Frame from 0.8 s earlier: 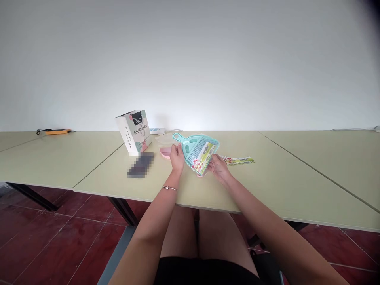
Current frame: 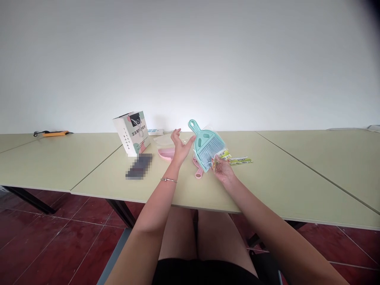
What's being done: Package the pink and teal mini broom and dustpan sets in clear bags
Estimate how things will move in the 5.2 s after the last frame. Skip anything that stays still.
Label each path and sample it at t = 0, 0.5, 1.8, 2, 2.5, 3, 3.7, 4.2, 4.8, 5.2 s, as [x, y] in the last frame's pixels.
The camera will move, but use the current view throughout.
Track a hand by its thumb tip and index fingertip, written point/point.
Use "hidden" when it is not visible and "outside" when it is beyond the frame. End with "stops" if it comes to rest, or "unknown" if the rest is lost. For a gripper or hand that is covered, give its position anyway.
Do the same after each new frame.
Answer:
teal mini dustpan: [208, 147] [202, 154] [204, 155] [201, 152] [186, 139] [181, 143] [175, 147] [174, 146] [181, 141] [206, 155]
teal mini broom: [207, 145] [200, 152] [202, 153] [200, 149] [225, 137] [205, 155] [207, 158] [206, 157] [205, 157] [202, 163]
colorful label card: [221, 158] [215, 159] [220, 154] [233, 160] [246, 162] stops
clear plastic bag: [202, 142] [190, 148] [165, 150] [162, 153] [152, 159] [152, 159] [154, 153] stops
left hand: [195, 136]/[184, 129] [189, 142]/[178, 136] [194, 147]/[195, 139] [191, 146]/[192, 138] [183, 142]/[180, 136] unknown
right hand: [214, 155]/[216, 153] [211, 155]/[216, 153] [217, 155]/[218, 153] [234, 147]/[234, 145] [217, 143]/[214, 138] [210, 163]/[200, 163] [215, 165]/[201, 159] [212, 163]/[203, 161] [213, 157]/[208, 153] [224, 145]/[211, 153]

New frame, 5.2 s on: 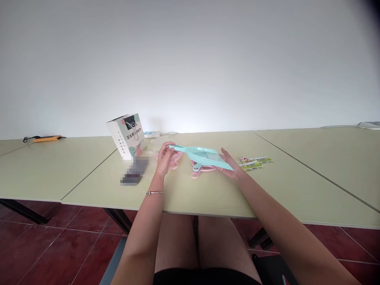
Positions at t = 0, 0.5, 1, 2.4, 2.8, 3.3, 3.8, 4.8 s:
teal mini dustpan: [205, 158] [197, 163] hidden [197, 176] [198, 173] [190, 178] [197, 179] [199, 176]
teal mini broom: [200, 165] hidden hidden [211, 158] [230, 150] [210, 167] [200, 173] [197, 172]
right hand: [223, 147]/[210, 154] [210, 159]/[208, 159] unknown

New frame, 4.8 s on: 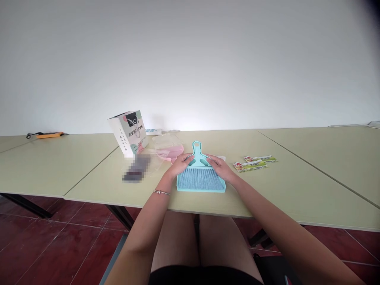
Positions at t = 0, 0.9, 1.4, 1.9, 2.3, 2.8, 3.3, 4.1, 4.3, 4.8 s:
teal mini dustpan: [201, 174] [200, 173] [200, 174] [199, 172] [197, 170] [197, 168] [198, 166] [200, 164] [204, 162] [206, 161]
teal mini broom: [199, 170] [200, 170] [200, 171] [198, 169] [196, 164] [196, 162] [197, 161] [198, 160] [202, 158] [205, 156]
colorful label card: [250, 165] [250, 165] [238, 155] [222, 161] [201, 168] [199, 165] [200, 165] [204, 160] [208, 155] [213, 152]
left hand: [195, 156]/[197, 159] [194, 156]/[194, 162] [194, 156]/[194, 161] [192, 156]/[193, 161] [189, 154]/[191, 158] [192, 153]/[193, 155] [199, 167]/[194, 154] [200, 161]/[193, 153] [191, 152]/[187, 146] [158, 161]/[164, 161]
right hand: [206, 158]/[199, 157] [256, 158]/[276, 162] [238, 155]/[244, 158] [217, 168]/[217, 165] [205, 169]/[210, 165] [206, 166]/[208, 162] [206, 165]/[209, 162] [210, 162]/[209, 161] [213, 162]/[213, 160] [216, 160]/[217, 159]

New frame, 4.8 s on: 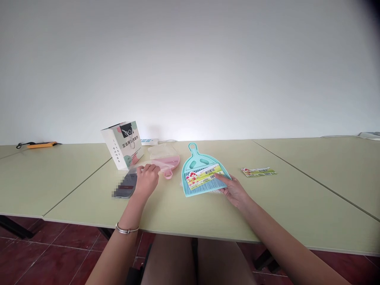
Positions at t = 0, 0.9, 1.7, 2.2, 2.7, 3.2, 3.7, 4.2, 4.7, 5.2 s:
teal mini dustpan: [203, 174] [206, 174] [222, 177] [222, 186] [212, 215] [210, 196] [206, 194] [202, 194] [200, 194] [198, 194]
teal mini broom: [201, 169] [205, 170] [220, 173] [220, 181] [209, 209] [208, 190] [204, 188] [201, 188] [198, 188] [197, 189]
colorful label card: [204, 176] [207, 176] [224, 179] [224, 188] [216, 217] [211, 196] [207, 195] [204, 196] [200, 195] [197, 194]
clear plastic bag: [148, 165] [164, 171] [173, 169] [171, 174] [179, 173] [195, 168] [200, 175] [201, 177] [198, 180] [196, 182]
left hand: [153, 174]/[159, 174] [161, 191]/[169, 175] [178, 170]/[181, 174] [164, 188]/[169, 178] [173, 174]/[174, 176] [186, 181]/[187, 184] [190, 188]/[192, 191] [184, 188]/[175, 169] [192, 200]/[187, 185] [187, 199]/[185, 188]
right hand: [214, 174]/[214, 172] [215, 174]/[216, 172] [233, 179]/[234, 176] [234, 187]/[233, 184] [227, 204]/[223, 203] [222, 196]/[222, 194] [217, 197]/[217, 194] [216, 197]/[214, 194] [213, 195]/[213, 194] [222, 188]/[212, 190]

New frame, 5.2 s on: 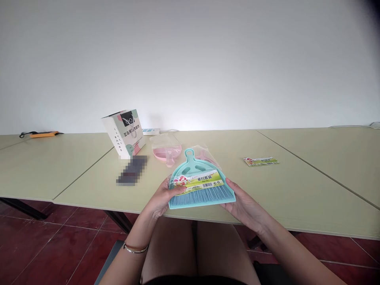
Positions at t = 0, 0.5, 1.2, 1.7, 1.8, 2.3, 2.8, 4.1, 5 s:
teal mini dustpan: [199, 182] [195, 184] [200, 185] [199, 185] [198, 185] [197, 188] [194, 190] hidden [286, 170]
teal mini broom: [198, 177] [194, 179] [198, 181] [198, 182] [197, 182] [195, 184] [193, 186] hidden [284, 168]
pink mini dustpan: [167, 152] [167, 152] [167, 152] [167, 152] [167, 152] [167, 152] [167, 152] [167, 152] [173, 145]
colorful label card: [198, 182] [195, 187] [199, 185] [199, 185] [198, 186] [197, 190] [194, 191] hidden [285, 171]
clear plastic bag: [197, 171] [196, 176] [200, 184] [201, 192] [200, 193] [198, 195] [195, 192] hidden [289, 174]
left hand: [188, 187]/[186, 176] [185, 184]/[183, 177] [188, 201]/[181, 178] [192, 199]/[174, 184] [189, 204]/[171, 185] [183, 225]/[189, 211] [176, 203]/[174, 207] [180, 182]/[180, 177] [169, 146]/[165, 146]
right hand: [223, 176]/[213, 178] [221, 180]/[213, 186] [218, 194]/[221, 202] [226, 212]/[232, 191] [228, 225]/[228, 199] [226, 222]/[218, 211] [215, 195]/[216, 193] unknown

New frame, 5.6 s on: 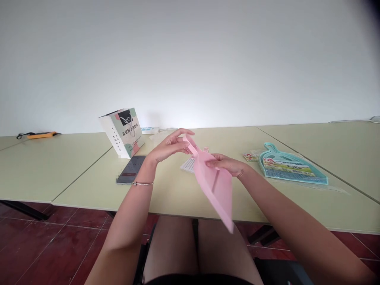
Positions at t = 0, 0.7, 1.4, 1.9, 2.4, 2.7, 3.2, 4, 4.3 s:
pink mini dustpan: [214, 182] [200, 176] [198, 175] [188, 176] [195, 171] [192, 176] stops
pink mini broom: [189, 164] [206, 152] [217, 146] [204, 167] [194, 167] [192, 172] stops
left hand: [189, 143]/[193, 136] [196, 164]/[201, 158] [194, 158]/[195, 153] [190, 151]/[195, 154] [193, 152]/[191, 157] [193, 155]/[186, 162] [193, 157]/[190, 162] stops
right hand: [207, 163]/[201, 163] [207, 157]/[215, 159] [222, 142]/[222, 140] [203, 152]/[205, 152] [196, 153]/[200, 150] [193, 154]/[201, 163] [193, 158]/[194, 164] [234, 159]/[232, 161] [252, 156]/[248, 151]

